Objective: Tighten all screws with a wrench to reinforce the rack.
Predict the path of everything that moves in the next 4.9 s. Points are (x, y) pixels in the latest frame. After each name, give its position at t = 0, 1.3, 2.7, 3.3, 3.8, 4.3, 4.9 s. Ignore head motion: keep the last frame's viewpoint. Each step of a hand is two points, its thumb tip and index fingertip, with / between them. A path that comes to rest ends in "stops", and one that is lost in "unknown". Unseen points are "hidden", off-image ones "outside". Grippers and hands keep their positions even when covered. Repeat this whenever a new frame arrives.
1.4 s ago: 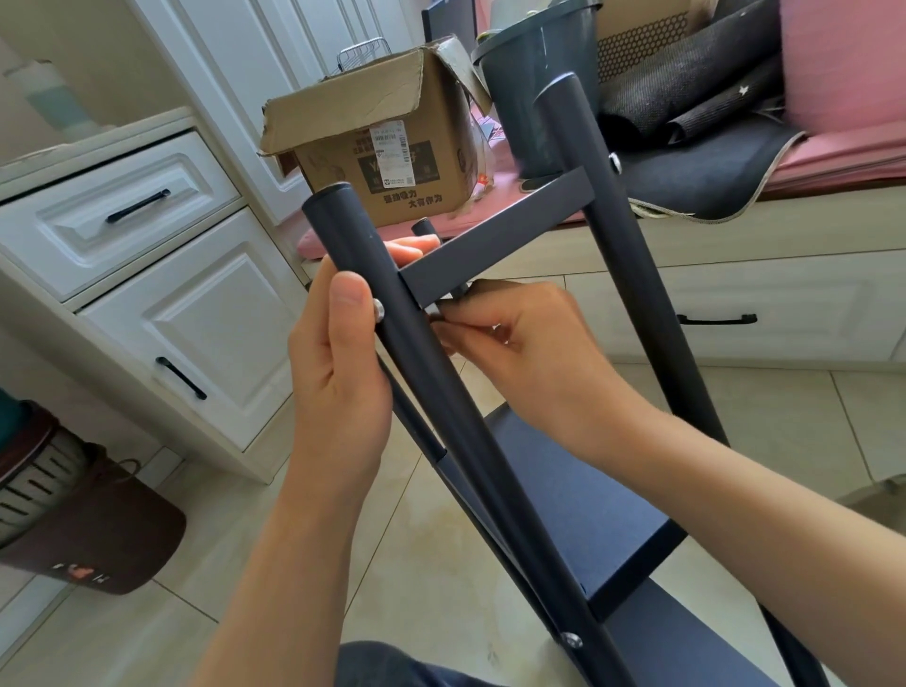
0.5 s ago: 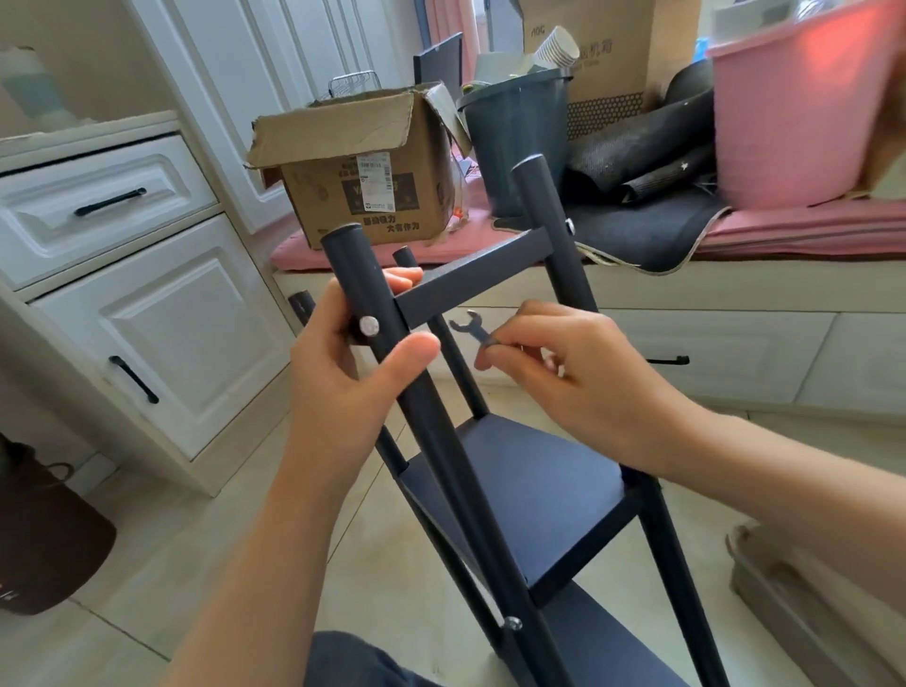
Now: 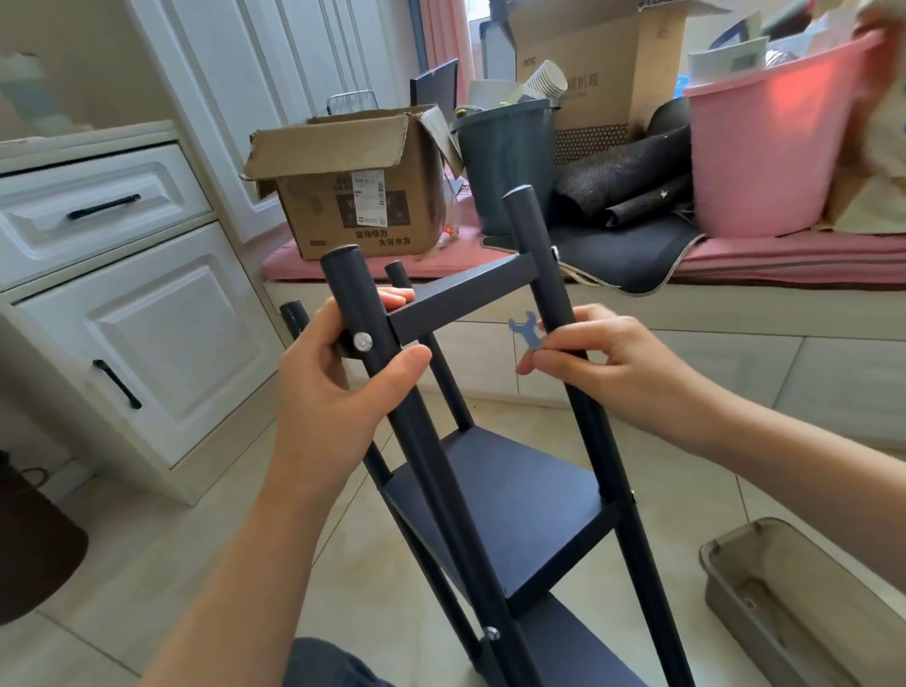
black three-tier rack: (507, 503) (550, 424) (537, 433) (468, 444) (453, 449) (452, 455) (432, 464)
small metal wrench: (528, 333) (580, 304) (573, 308) (465, 346) (427, 363) (419, 362) (388, 360)
left hand: (418, 343)/(404, 295) (450, 295)/(429, 246) (514, 302)/(478, 294) (412, 334)/(396, 324) (412, 340)/(399, 328) (407, 345)/(400, 314) (371, 339)/(367, 310)
right hand: (525, 356)/(512, 372) (582, 331)/(566, 336) (576, 334)/(557, 349) (479, 368)/(479, 372) (431, 374)/(418, 364) (420, 372)/(410, 361) (396, 376)/(384, 363)

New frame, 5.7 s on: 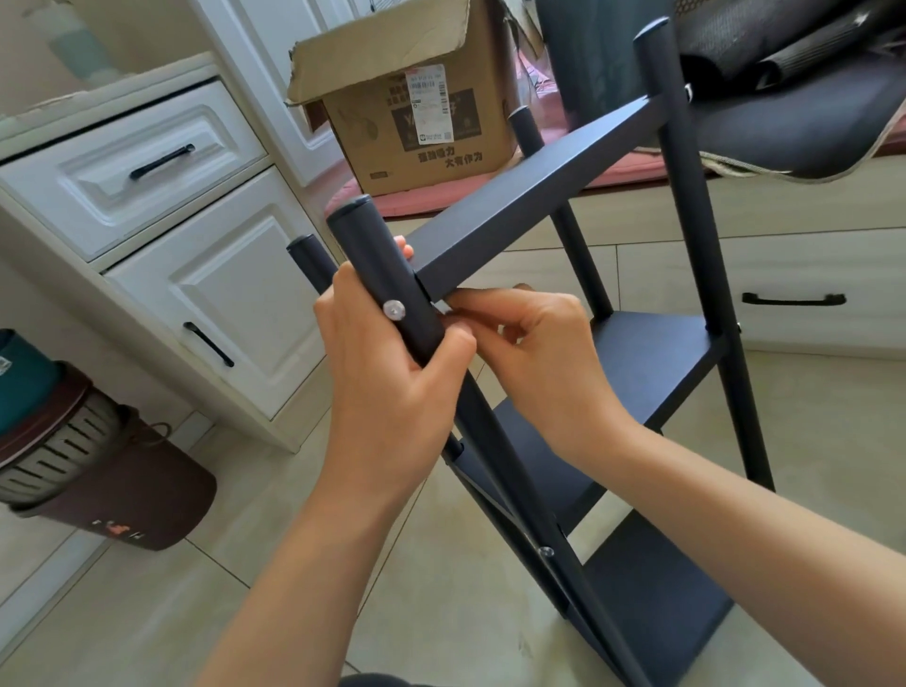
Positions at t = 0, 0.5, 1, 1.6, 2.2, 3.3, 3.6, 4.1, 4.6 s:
black three-tier rack: (580, 475) (570, 479) (560, 447) (556, 463) (551, 454) (552, 462) (555, 469) (546, 455) (550, 460)
small metal wrench: (443, 306) (446, 320) (455, 300) hidden hidden (443, 307) (451, 305) (464, 300) hidden
right hand: (453, 320)/(435, 296) (458, 337)/(440, 325) (475, 310)/(459, 293) (449, 307)/(432, 290) (464, 308)/(446, 291) (449, 318)/(437, 300) (440, 323)/(419, 305) (475, 309)/(462, 294) (454, 301)/(437, 284)

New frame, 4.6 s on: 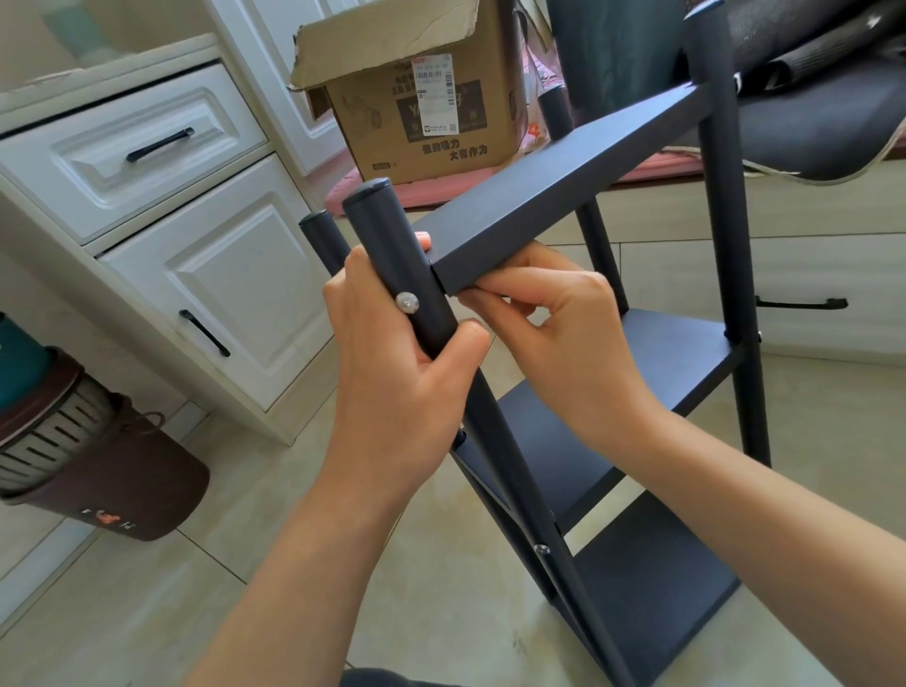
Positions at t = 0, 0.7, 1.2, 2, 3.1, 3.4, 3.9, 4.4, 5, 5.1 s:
black three-tier rack: (566, 456) (560, 465) (586, 430) (643, 418) (666, 402) (709, 410) (803, 420) (778, 384) (714, 368) (710, 365)
small metal wrench: hidden hidden (616, 237) (771, 214) (855, 276) outside (905, 318) (747, 523) (636, 475) (634, 481)
left hand: (481, 310)/(443, 246) (485, 312)/(449, 243) (467, 323)/(447, 257) (493, 332)/(455, 217) (537, 428)/(521, 414) (571, 436)/(557, 443) (689, 368)/(681, 375) (690, 287)/(680, 287) (629, 261)/(616, 274) (623, 265)/(610, 276)
right hand: (468, 291)/(450, 273) (455, 316)/(437, 296) (627, 270)/(608, 283) (787, 224)/(768, 247) (893, 293)/(866, 297) outside outside (771, 541)/(751, 523) (644, 487)/(644, 490) (646, 489)/(641, 490)

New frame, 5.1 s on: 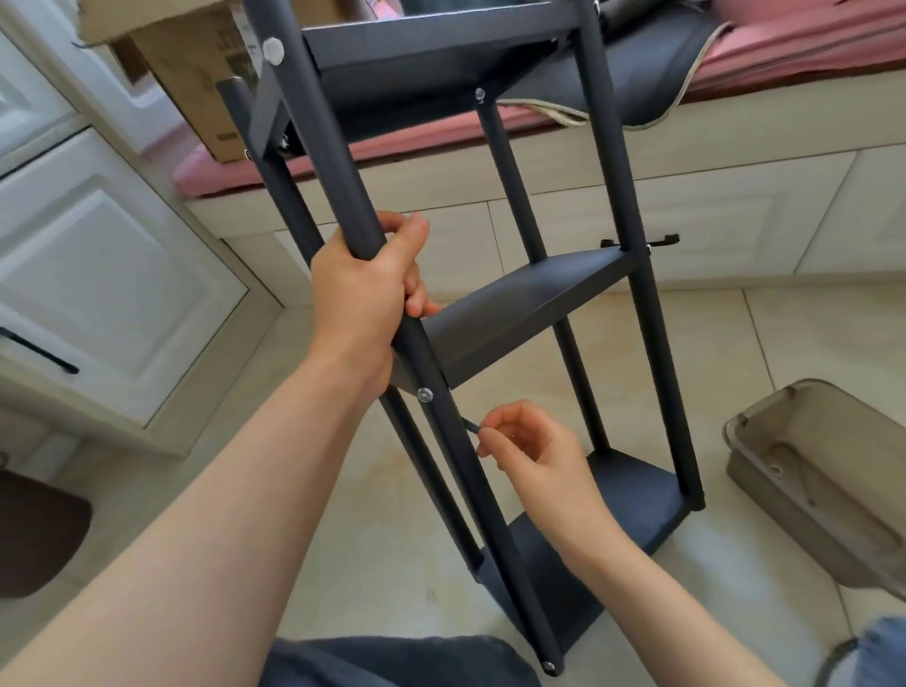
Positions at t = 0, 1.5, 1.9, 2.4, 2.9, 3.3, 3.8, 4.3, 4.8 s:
black three-tier rack: (512, 306) (546, 313) (549, 313) (540, 314) (537, 316) (542, 314) (540, 317) (520, 319) (530, 318)
small metal wrench: (471, 426) (458, 397) (461, 403) (464, 411) (468, 394) (462, 395) (457, 398) (453, 402) (462, 397)
left hand: (419, 218)/(409, 230) (439, 209)/(415, 245) (440, 207)/(414, 247) (436, 207)/(412, 247) (434, 211)/(409, 249) (435, 210)/(412, 249) (438, 212)/(414, 252) (419, 218)/(398, 257) (426, 215)/(402, 256)
right hand: (483, 432)/(477, 434) (446, 408)/(466, 413) (438, 405)/(446, 401) (466, 423)/(472, 428) (468, 401)/(472, 407) (451, 399)/(465, 403) (443, 392)/(443, 383) (456, 406)/(453, 409) (468, 403)/(466, 405)

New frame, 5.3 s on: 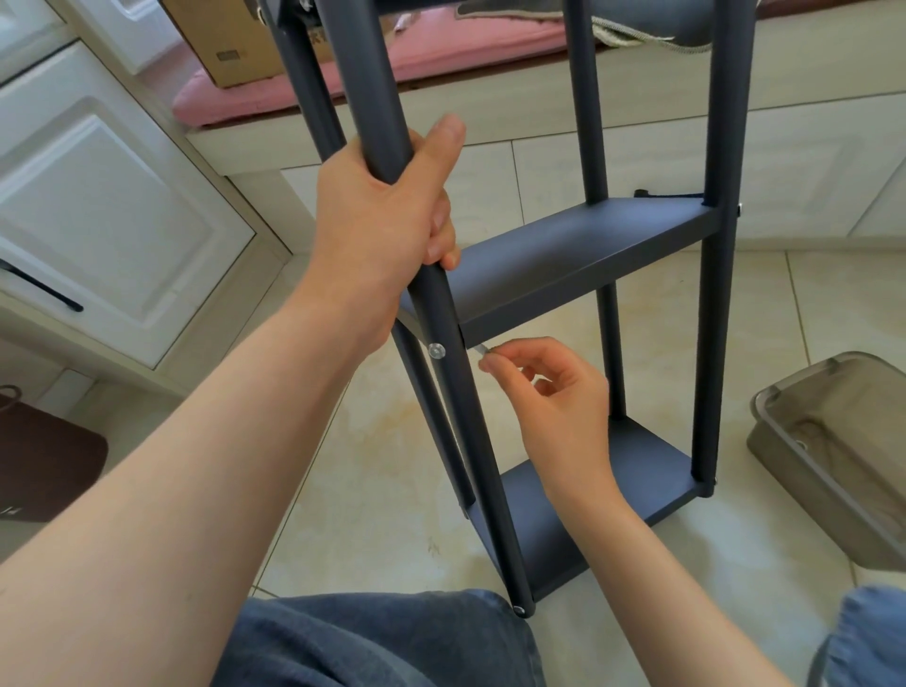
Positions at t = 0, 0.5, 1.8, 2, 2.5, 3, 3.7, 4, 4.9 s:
black three-tier rack: (569, 258) (565, 259) (572, 266) (584, 272) (553, 273) (542, 281) (518, 266) (525, 252) (567, 282)
small metal wrench: (483, 350) (473, 346) (764, 134) (829, 86) (804, 123) (708, 162) (647, 155) (632, 113) (661, 273)
left hand: (457, 123)/(426, 174) (447, 124)/(419, 174) (447, 141)/(422, 183) (445, 166)/(418, 221) (395, 182)/(376, 211) (350, 231)/(320, 206) (709, 326)/(664, 344) (679, 283)/(652, 336) (578, 202)/(585, 217)
right hand: (486, 355)/(484, 356) (470, 352)/(474, 354) (687, 256)/(684, 274) (799, 109)/(791, 125) (809, 147)/(822, 153) (731, 183)/(737, 191) (674, 176)/(674, 182) (657, 134)/(655, 136) (676, 276)/(692, 289)

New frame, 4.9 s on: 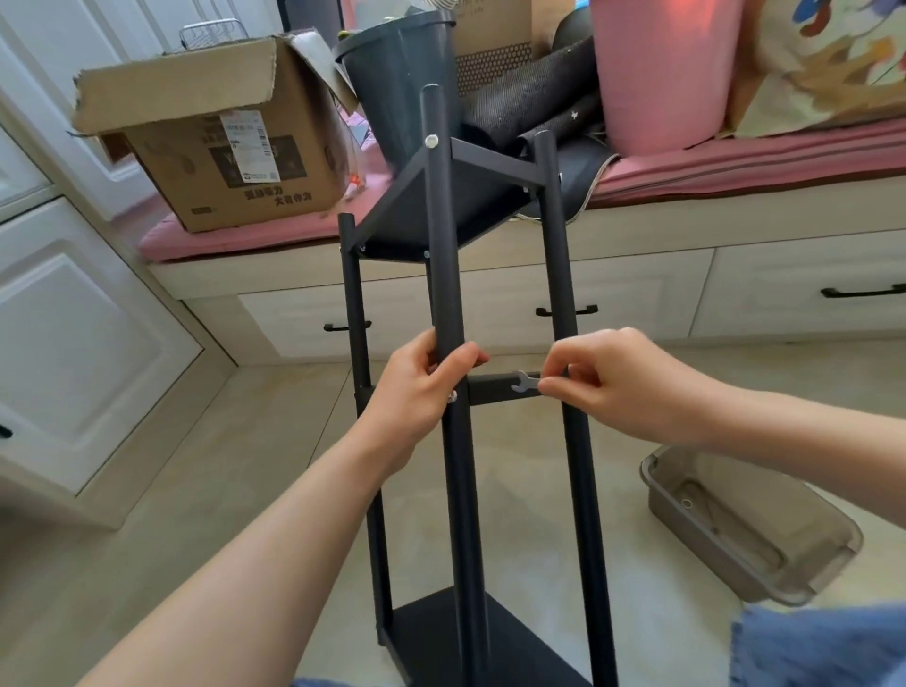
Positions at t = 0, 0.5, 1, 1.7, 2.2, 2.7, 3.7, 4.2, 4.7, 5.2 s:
black three-tier rack: (474, 390) (475, 386) (452, 369) (470, 383) (473, 379) (473, 380) (474, 377) stops
small metal wrench: (527, 382) (506, 427) (465, 411) (454, 437) (459, 431) (460, 436) (457, 427) (457, 419) stops
left hand: (476, 341)/(483, 347) (467, 336)/(477, 343) (438, 360)/(422, 329) (447, 385)/(435, 339) (441, 383)/(429, 338) (439, 382)/(428, 338) (447, 377)/(431, 335) (439, 379)/(428, 336) stops
right hand: (536, 383)/(544, 391) (519, 431)/(516, 439) (478, 426)/(473, 426) (456, 446)/(449, 445) (467, 442)/(459, 441) (440, 442)/(439, 442) (468, 441)/(464, 447) (466, 426)/(460, 430) (466, 431)/(461, 432) (446, 433)/(435, 434)

